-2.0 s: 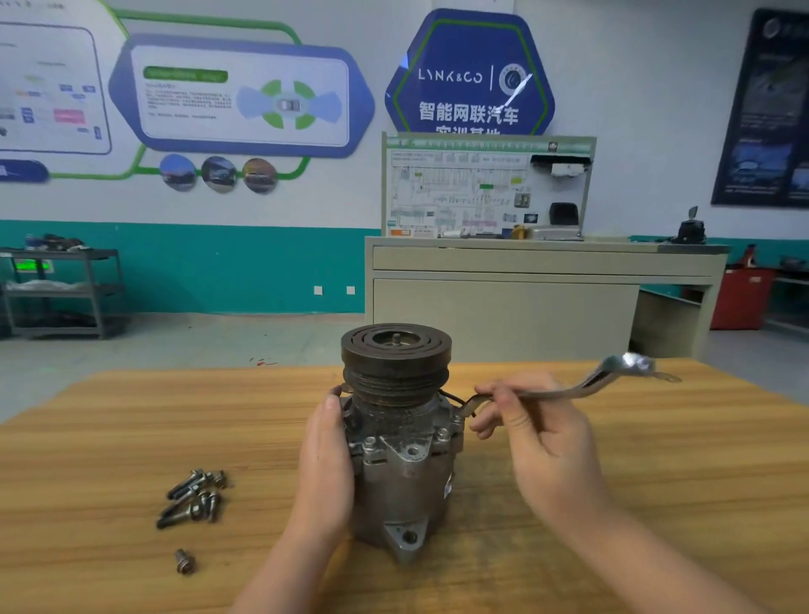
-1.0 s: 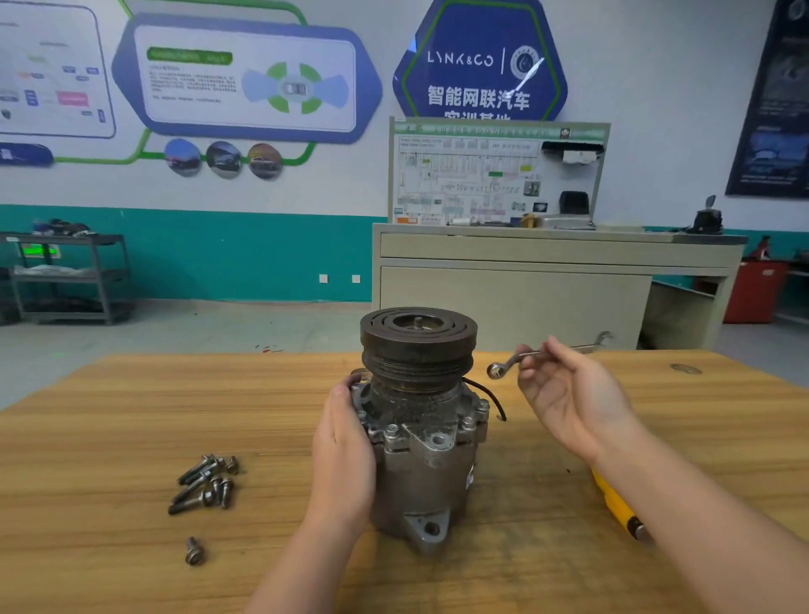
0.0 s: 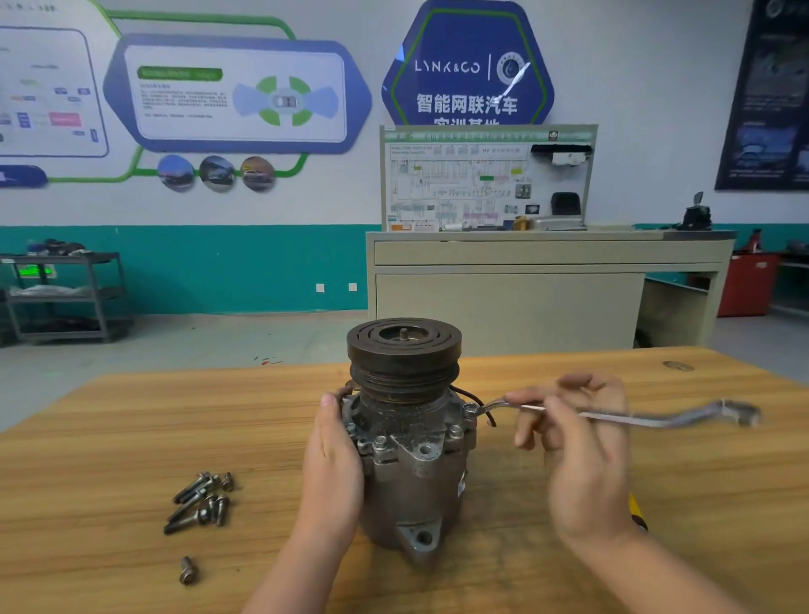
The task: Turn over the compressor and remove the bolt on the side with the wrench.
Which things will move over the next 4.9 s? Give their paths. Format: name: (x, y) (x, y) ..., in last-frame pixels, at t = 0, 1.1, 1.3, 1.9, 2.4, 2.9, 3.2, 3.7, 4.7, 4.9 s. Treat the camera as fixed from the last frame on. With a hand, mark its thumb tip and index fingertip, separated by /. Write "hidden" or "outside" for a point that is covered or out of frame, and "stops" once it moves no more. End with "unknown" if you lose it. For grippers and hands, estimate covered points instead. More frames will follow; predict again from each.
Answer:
silver offset ring wrench: (607, 417) (584, 399) (568, 449) (478, 368) (604, 386) (588, 447) (504, 368) (583, 375) (497, 430) (525, 459)
right hand: (554, 392)/(557, 381) (515, 376)/(508, 396) (514, 411)/(516, 404) (462, 349)/(467, 353) (537, 348)/(562, 384) (537, 363)/(505, 410) (475, 350)/(472, 356) (532, 341)/(540, 364) (479, 368)/(470, 425) (491, 377)/(475, 428)

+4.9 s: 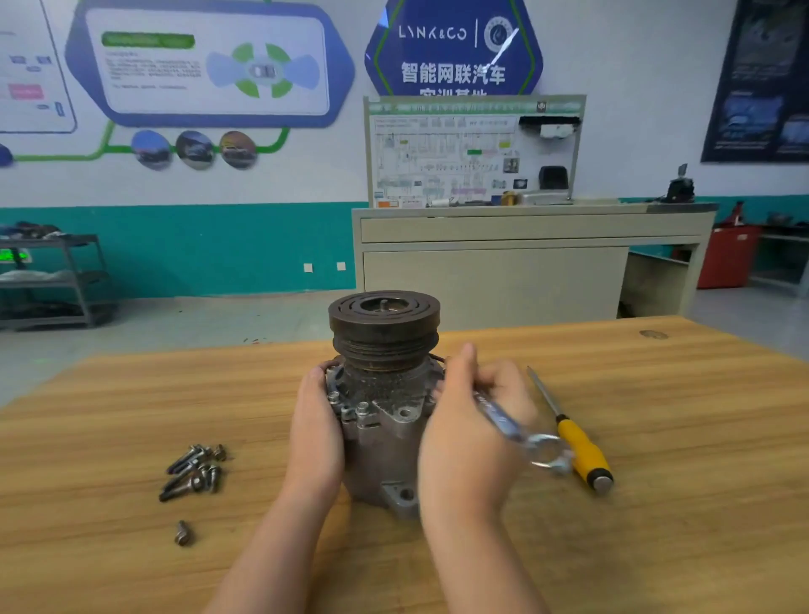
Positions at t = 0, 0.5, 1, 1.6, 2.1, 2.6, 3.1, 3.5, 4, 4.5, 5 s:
silver offset ring wrench: (497, 417) (512, 434) (510, 415) (558, 368) (467, 321) (542, 325) (575, 368) (537, 328) (513, 372) (534, 336) (548, 326)
left hand: (313, 371)/(350, 363) (314, 372)/(350, 360) (315, 370)/(351, 362) (315, 367)/(360, 360) (311, 367)/(359, 357) (308, 367)/(353, 362) (318, 365)/(365, 367) (320, 361)/(378, 368) (318, 357)/(379, 358) (318, 357)/(378, 359) (318, 358)/(382, 364)
right hand: (466, 342)/(450, 390) (489, 362)/(476, 414) (474, 342)/(473, 401) (506, 334)/(511, 353) (462, 295)/(457, 310) (497, 328)/(478, 329) (538, 343)/(526, 342) (533, 317)/(516, 323) (470, 361)/(459, 358) (528, 326)/(505, 329) (528, 310)/(509, 321)

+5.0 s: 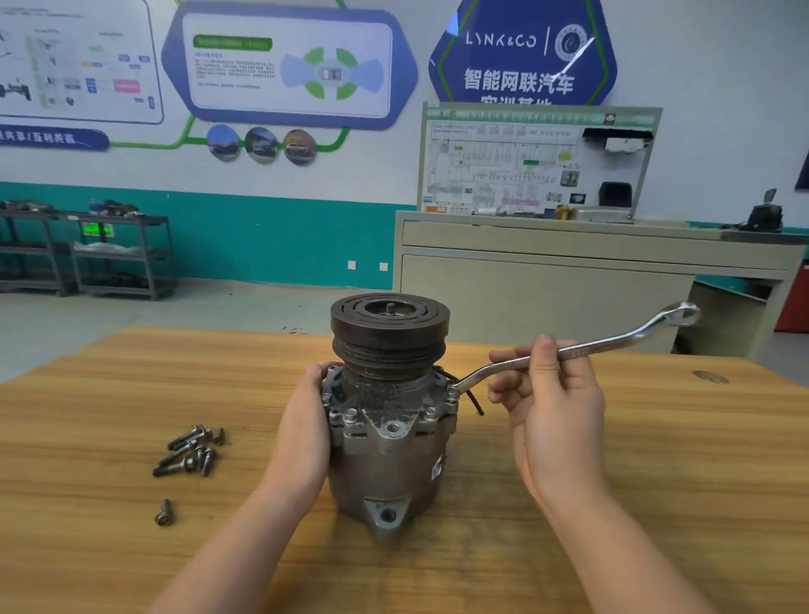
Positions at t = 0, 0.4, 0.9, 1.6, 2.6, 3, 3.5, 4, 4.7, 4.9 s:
silver offset ring wrench: (569, 353) (444, 461) (549, 360) (566, 420) (512, 421) (551, 366) (496, 369) (498, 376) (502, 380) (495, 381)
right hand: (548, 332)/(524, 343) (444, 406)/(430, 404) (553, 339)/(529, 348) (499, 376)/(467, 383) (461, 382)/(450, 384) (534, 350)/(525, 360) (437, 389)/(465, 399) (441, 386)/(459, 385) (445, 387)/(460, 394) (449, 384)/(453, 386)

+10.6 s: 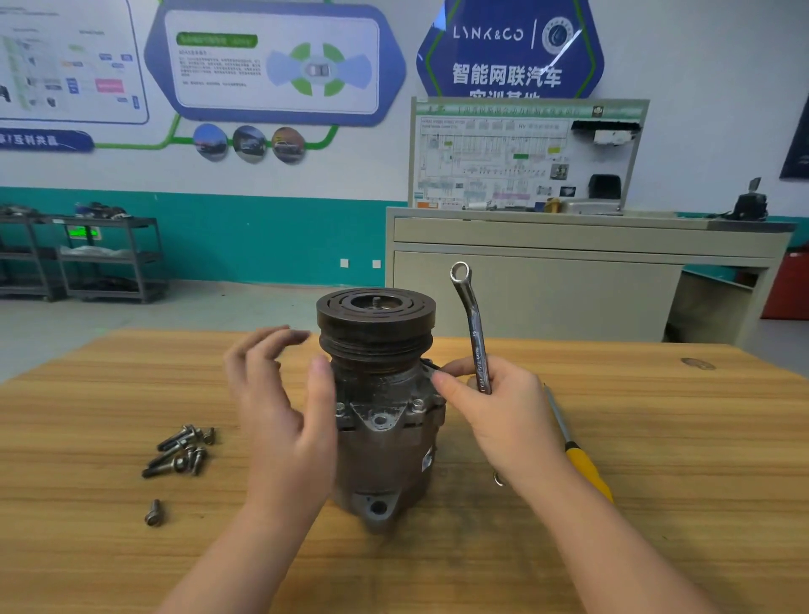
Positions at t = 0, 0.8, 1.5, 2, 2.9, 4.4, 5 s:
silver offset ring wrench: (482, 370) (528, 441) (611, 368) (556, 364) (574, 391) (546, 349) (559, 398)
short steel bolt: (437, 373) (322, 402) (201, 433) stops
left hand: (313, 349)/(309, 330) (525, 496)/(539, 485) (523, 481)/(536, 443) (525, 470)/(539, 460) (206, 430)/(210, 432) (268, 359)/(290, 355) (305, 371)/(331, 359)
right hand: (436, 369)/(444, 378) (494, 425)/(507, 445) (598, 362)/(592, 355) (546, 346)/(542, 351) (534, 336)/(502, 383) (502, 343)/(496, 344) (505, 367)/(457, 380)

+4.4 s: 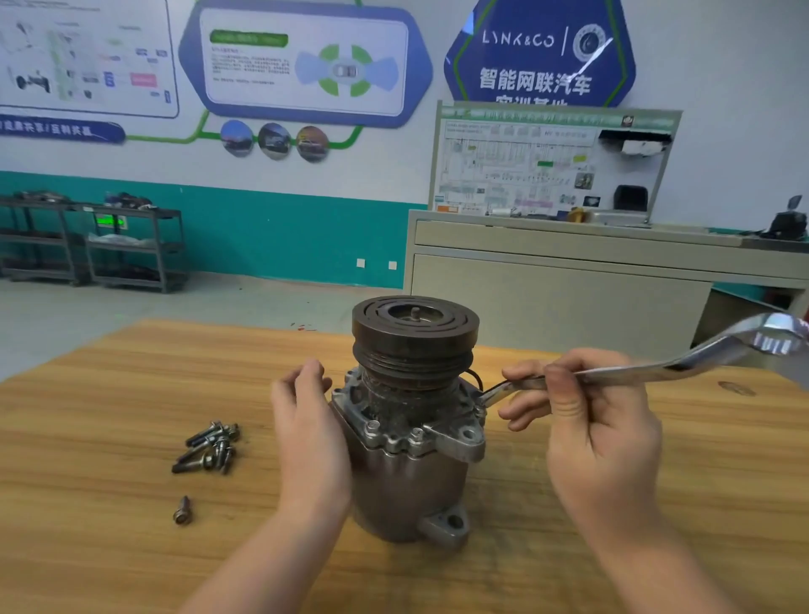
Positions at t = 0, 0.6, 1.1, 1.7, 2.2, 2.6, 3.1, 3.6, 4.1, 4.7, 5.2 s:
silver offset ring wrench: (619, 375) (632, 429) (627, 367) (624, 449) (500, 356) (649, 379) (634, 429) (630, 441) (503, 343) (519, 469) (508, 363)
left hand: (304, 362)/(326, 358) (339, 376)/(365, 364) (340, 373)/(375, 367) (344, 375)/(365, 367) (346, 377)/(368, 366) (344, 376)/(368, 365) stops
right hand: (567, 364)/(562, 365) (571, 390)/(513, 399) (612, 341)/(584, 354) (552, 392)/(501, 388) (492, 340)/(489, 344) (596, 346)/(591, 367) (572, 381)/(576, 387) (580, 402)/(588, 404) (494, 323)/(497, 332) (477, 416)/(466, 401) (493, 353)/(497, 352)

